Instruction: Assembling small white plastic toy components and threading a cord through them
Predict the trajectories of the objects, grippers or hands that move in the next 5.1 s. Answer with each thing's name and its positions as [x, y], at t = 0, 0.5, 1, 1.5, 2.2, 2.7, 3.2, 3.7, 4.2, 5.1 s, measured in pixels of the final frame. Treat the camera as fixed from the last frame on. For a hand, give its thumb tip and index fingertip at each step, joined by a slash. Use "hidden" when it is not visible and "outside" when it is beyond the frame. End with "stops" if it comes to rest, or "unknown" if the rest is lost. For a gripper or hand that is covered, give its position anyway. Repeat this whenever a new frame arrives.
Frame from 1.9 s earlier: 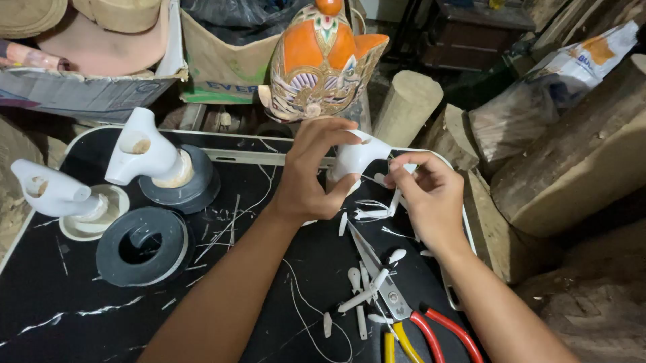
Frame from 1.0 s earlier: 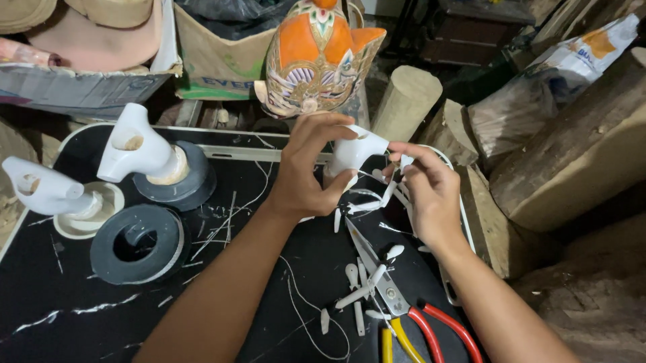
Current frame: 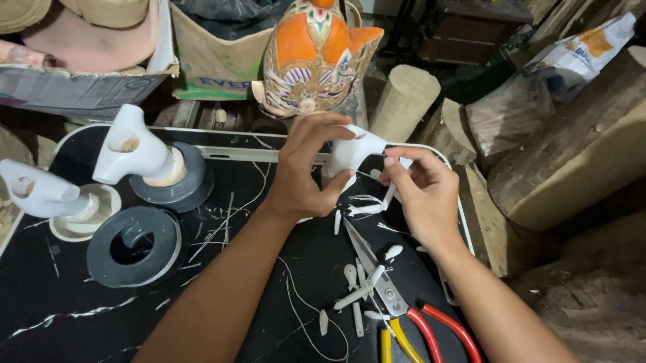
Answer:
white jointed toy arm: [387, 200] [387, 199] [389, 199] [389, 200] [386, 198] [386, 197] [388, 197] [388, 199] [386, 198] [376, 191]
right hand: [389, 162]/[388, 149] [389, 165]/[393, 154] [392, 159]/[389, 155] [394, 160]/[390, 155] [393, 167]/[398, 157] [389, 166]/[398, 152] [392, 161]/[395, 151] [391, 160]/[393, 153] [398, 159]/[397, 149] [400, 158]/[412, 136]

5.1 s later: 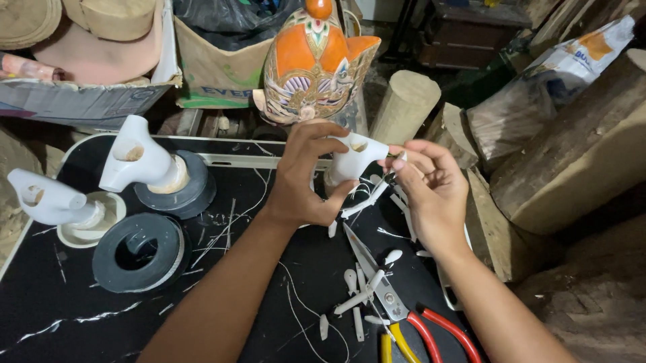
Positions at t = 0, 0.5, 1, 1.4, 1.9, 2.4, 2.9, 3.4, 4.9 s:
white jointed toy arm: [374, 196] [370, 196] [367, 196] [361, 195] [358, 191] [372, 189] [368, 185] [364, 185] [359, 196]
right hand: [397, 163]/[408, 141] [390, 170]/[408, 152] [388, 168]/[403, 155] [386, 169]/[401, 152] [393, 161]/[394, 154] [410, 157]/[409, 154] [417, 154]/[414, 152] [425, 154]/[422, 148] [390, 170]/[400, 152]

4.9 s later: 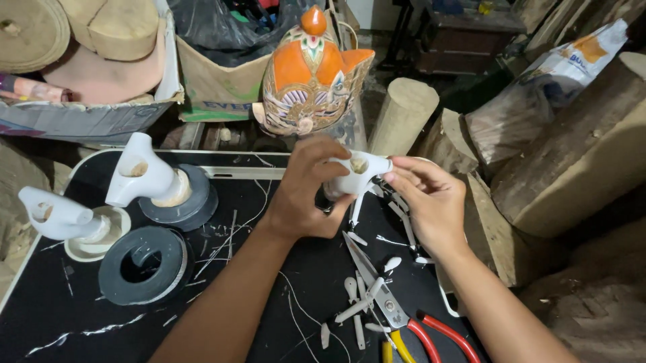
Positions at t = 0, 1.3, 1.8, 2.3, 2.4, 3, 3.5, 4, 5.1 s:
white jointed toy arm: [358, 204] [374, 210] [373, 212] [371, 209] [370, 210] [372, 209] [368, 209] stops
left hand: [354, 187]/[348, 173] [365, 193]/[357, 166] [357, 180]/[351, 178] [352, 177]/[346, 179] [352, 178]/[343, 182] [347, 174]/[344, 178] [347, 172]/[345, 171] [351, 168]/[349, 170] [356, 164]/[350, 163]
right hand: [388, 178]/[397, 160] [384, 177]/[394, 160] [377, 182]/[384, 169] [376, 181]/[381, 167] [375, 182]/[381, 168] [375, 179]/[383, 164] [380, 178]/[388, 159] [380, 177]/[392, 160] [397, 166]/[410, 153]

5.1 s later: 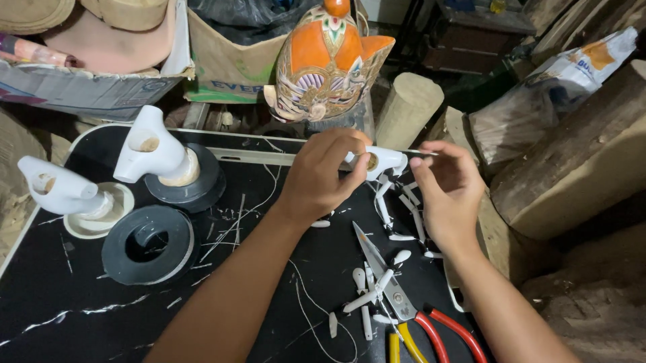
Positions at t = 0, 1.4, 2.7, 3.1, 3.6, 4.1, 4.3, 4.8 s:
white cord: [318, 325] [305, 341] [328, 315] [331, 314] [330, 304] [330, 274] [346, 277] [417, 214]
right hand: [412, 158]/[426, 146] [330, 282]/[333, 287] [346, 265]/[340, 270] [354, 256]/[332, 260] [346, 260]/[347, 269] [391, 252]/[396, 269] [425, 231]/[419, 238] [487, 162]/[496, 152]

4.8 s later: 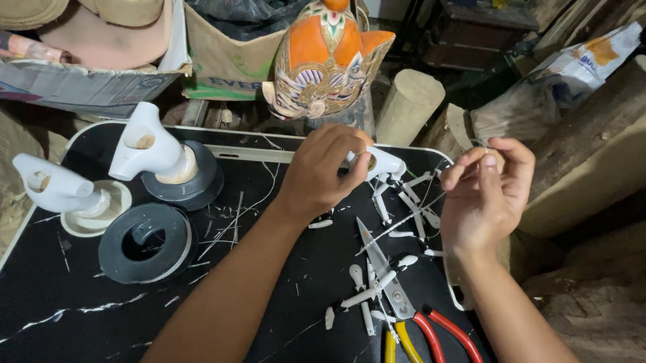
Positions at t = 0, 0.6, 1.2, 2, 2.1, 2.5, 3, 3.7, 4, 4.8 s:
white cord: [416, 212] [422, 193] [417, 197] [363, 233] [363, 234] [364, 234] [427, 171] [411, 171] stops
left hand: [367, 153]/[364, 153] [369, 149]/[363, 152] [367, 148]/[361, 149] [368, 146]/[361, 149] [367, 146]/[362, 149] [365, 146]/[360, 150] [367, 145]/[359, 147] stops
right hand: [488, 159]/[496, 148] [453, 165]/[457, 144] [434, 194]/[426, 170] [386, 231]/[380, 220] [378, 243]/[371, 235] [372, 237]/[380, 239] [433, 182]/[435, 183] [429, 177]/[425, 184] [427, 179]/[424, 185] [423, 179]/[422, 185]

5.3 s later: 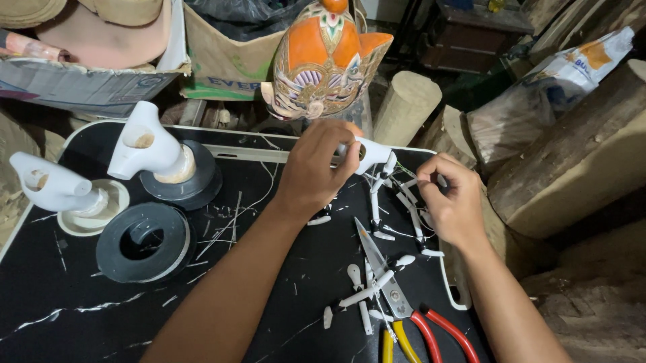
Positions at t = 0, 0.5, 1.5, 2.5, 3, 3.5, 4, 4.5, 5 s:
white cord: [408, 172] [408, 172] [402, 174] [397, 175] [401, 172] [428, 169] [422, 171] [415, 169] [413, 170]
right hand: [423, 181]/[421, 186] [422, 181]/[421, 185] [405, 177]/[405, 176] [392, 175]/[398, 159] [403, 165]/[408, 160] [476, 154]/[482, 151] [461, 154]/[454, 143] [445, 168]/[432, 160] [457, 174]/[443, 167]

